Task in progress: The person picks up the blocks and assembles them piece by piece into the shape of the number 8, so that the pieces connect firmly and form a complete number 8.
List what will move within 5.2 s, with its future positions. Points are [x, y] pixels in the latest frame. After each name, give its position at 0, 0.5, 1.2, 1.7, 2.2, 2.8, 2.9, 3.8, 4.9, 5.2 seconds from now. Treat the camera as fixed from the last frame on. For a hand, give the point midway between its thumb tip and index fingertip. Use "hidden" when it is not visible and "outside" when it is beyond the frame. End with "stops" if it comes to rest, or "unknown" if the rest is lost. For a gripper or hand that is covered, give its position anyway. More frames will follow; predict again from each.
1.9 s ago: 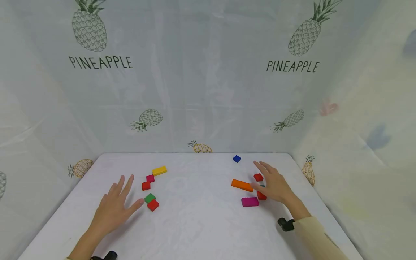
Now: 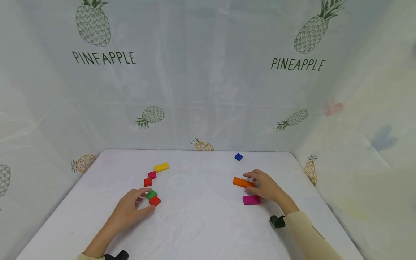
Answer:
long orange block: [244, 183] [244, 183] [244, 183] [243, 184] [242, 183] [239, 180] [238, 180] [228, 176] [214, 178] [211, 180]
right hand: [247, 185] [247, 187] [247, 188] [247, 187] [246, 186] [243, 183] [242, 182] [231, 178] [216, 180] [213, 182]

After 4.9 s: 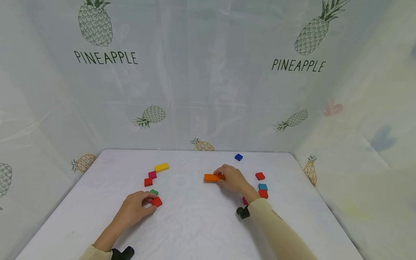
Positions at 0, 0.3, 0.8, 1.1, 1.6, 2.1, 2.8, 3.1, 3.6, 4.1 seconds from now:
small red square block: [156, 202] [157, 202] [157, 202] [156, 202] [157, 202] [156, 202] [157, 203] [161, 199] [169, 185] [180, 177]

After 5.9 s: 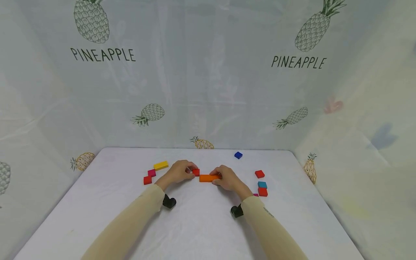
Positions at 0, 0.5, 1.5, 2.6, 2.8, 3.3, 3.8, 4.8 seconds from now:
left hand: [196, 175] [197, 175] [196, 174] [179, 177] [175, 179] [161, 184] [155, 189] [152, 196]

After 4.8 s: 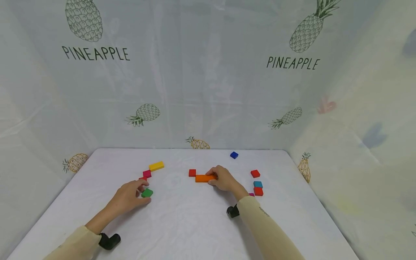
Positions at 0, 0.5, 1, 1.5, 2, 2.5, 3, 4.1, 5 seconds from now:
small green square block: [147, 193] [147, 193] [148, 193] [148, 193] [151, 192] [160, 189] [172, 186] [186, 185] [192, 184]
left hand: [148, 197] [149, 198] [147, 198] [147, 198] [151, 196] [160, 193] [172, 189] [187, 188] [193, 187]

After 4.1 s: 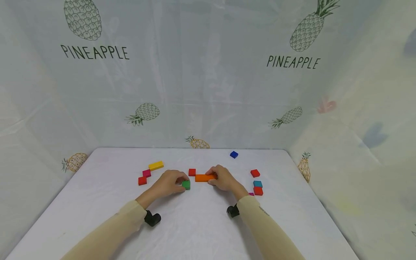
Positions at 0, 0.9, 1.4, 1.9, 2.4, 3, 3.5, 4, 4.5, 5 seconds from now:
right hand: [207, 181] [207, 180] [207, 180] [208, 181] [207, 181] [207, 181] [210, 179] [233, 169] [256, 172] [259, 174]

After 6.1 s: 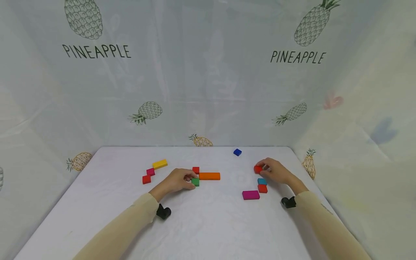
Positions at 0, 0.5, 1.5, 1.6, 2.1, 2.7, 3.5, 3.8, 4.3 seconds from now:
small red square block: [258, 169] [249, 165] [227, 168] [226, 168] [224, 169] stops
right hand: [262, 171] [252, 167] [228, 170] [227, 171] [224, 171] stops

